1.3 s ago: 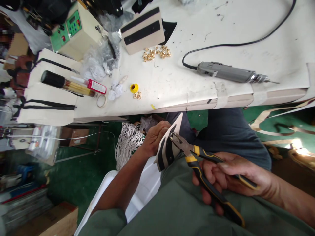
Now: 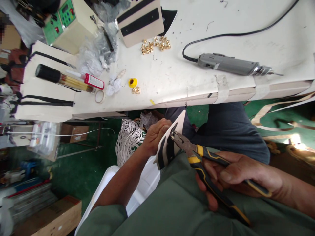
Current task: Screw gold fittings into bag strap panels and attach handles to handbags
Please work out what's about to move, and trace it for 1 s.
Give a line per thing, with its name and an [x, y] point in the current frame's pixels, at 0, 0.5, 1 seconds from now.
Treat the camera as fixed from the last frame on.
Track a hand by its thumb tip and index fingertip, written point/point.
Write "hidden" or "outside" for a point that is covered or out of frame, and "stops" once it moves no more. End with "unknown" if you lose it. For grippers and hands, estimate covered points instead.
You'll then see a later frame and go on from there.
left hand: [168, 127]/[170, 136] [175, 127]/[174, 134] [175, 126]/[174, 134]
right hand: [228, 178]/[217, 181] [232, 178]/[199, 175] [233, 176]/[199, 173]

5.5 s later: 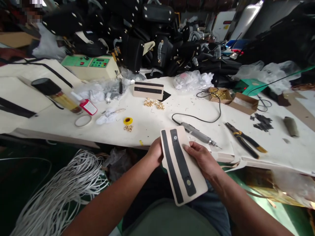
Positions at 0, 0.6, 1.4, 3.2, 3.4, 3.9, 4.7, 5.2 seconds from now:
beige panel with black straps: [182, 164] [179, 142] [174, 136] [167, 139] [167, 137] [166, 136] [174, 137] [180, 135]
small gold fitting: hidden [155, 134] [157, 132] hidden hidden hidden [171, 134] [177, 131]
left hand: [171, 136]/[173, 140] [153, 128]/[156, 137] [156, 128]/[159, 132] [153, 133]/[157, 137] [152, 133]/[157, 137] [156, 132]/[161, 136] [162, 132]/[162, 130] [181, 123]/[179, 124]
right hand: [185, 146]/[186, 149] [181, 131]/[182, 133] [188, 129]/[187, 133] [151, 172]/[152, 176] [173, 171]/[177, 169] [169, 139]/[167, 136] [171, 135]/[171, 135] [177, 133]/[177, 133]

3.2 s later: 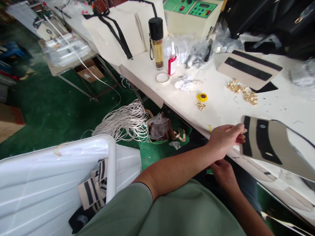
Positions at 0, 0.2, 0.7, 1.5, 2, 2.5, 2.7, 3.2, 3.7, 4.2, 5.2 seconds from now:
beige panel with black straps: [271, 146] [273, 143] [275, 142] [282, 149] [286, 151] [272, 137] [266, 136] [260, 135] [256, 147] [256, 152] [299, 183]
small gold fitting: hidden hidden hidden [276, 142] [289, 145] [302, 155] [300, 155] [274, 155] [309, 149] [301, 138] outside
left hand: [245, 125]/[248, 132] [248, 124]/[246, 132] [263, 129]/[253, 135] [274, 133]/[258, 128] [308, 138]/[289, 135] [288, 126]/[283, 126] [282, 123]/[275, 125] [265, 124]/[267, 123] [260, 134]/[257, 131] [260, 137]/[256, 139] [293, 182]/[290, 176]
right hand: [207, 156]/[204, 159] [243, 177]/[241, 176] [288, 150]/[279, 143] [278, 144]/[273, 143] [290, 147]/[286, 146] [309, 157]/[298, 156] [304, 157]/[292, 156] [275, 159]/[271, 158] outside/[304, 152] [309, 143]/[298, 143] outside

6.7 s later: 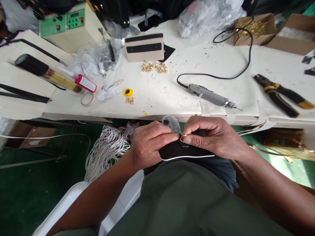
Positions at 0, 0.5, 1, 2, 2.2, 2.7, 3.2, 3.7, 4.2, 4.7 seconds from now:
beige panel with black straps: [185, 150] [185, 147] [184, 143] [168, 136] [168, 131] [167, 131] [168, 131] [164, 130] [167, 122] [167, 129]
left hand: [178, 144]/[181, 139] [181, 142]/[185, 135] [178, 138]/[184, 135] [174, 118]/[173, 114] [174, 112]/[174, 108] [173, 111]/[172, 104] [173, 110]/[173, 107] stops
right hand: [183, 142]/[184, 141] [184, 141]/[190, 132] [185, 137]/[184, 136] [175, 112]/[183, 119] [175, 107]/[178, 111] [175, 107]/[178, 110] [175, 107]/[179, 110] [178, 103]/[181, 98] [279, 73]/[276, 75] [271, 69]/[269, 72]

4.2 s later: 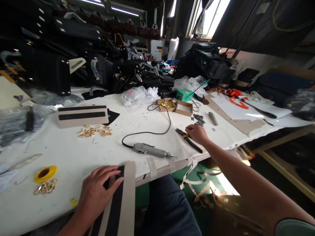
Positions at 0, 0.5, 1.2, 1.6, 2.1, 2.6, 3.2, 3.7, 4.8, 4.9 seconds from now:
beige panel with black straps: [114, 203] [113, 218] [117, 220] [117, 218] stops
right hand: [186, 130]/[186, 130] [182, 128]/[183, 129] [145, 161]/[145, 159] [136, 160]/[138, 162] [148, 163]/[151, 167] [148, 164]/[150, 165] stops

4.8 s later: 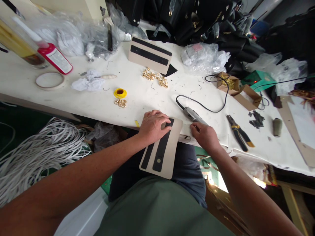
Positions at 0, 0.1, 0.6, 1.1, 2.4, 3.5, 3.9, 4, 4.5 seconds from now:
grey electric screwdriver: [198, 119] [198, 119] [198, 119] [198, 119] [198, 119] [211, 97] [197, 98] [196, 99] [193, 101]
right hand: [193, 127]/[191, 129] [193, 126]/[191, 128] [192, 127]/[191, 128] [172, 124]/[170, 126] [169, 124]/[172, 125] [196, 98]/[196, 107] [181, 102]/[183, 108] [179, 103]/[183, 109] [173, 106]/[177, 113]

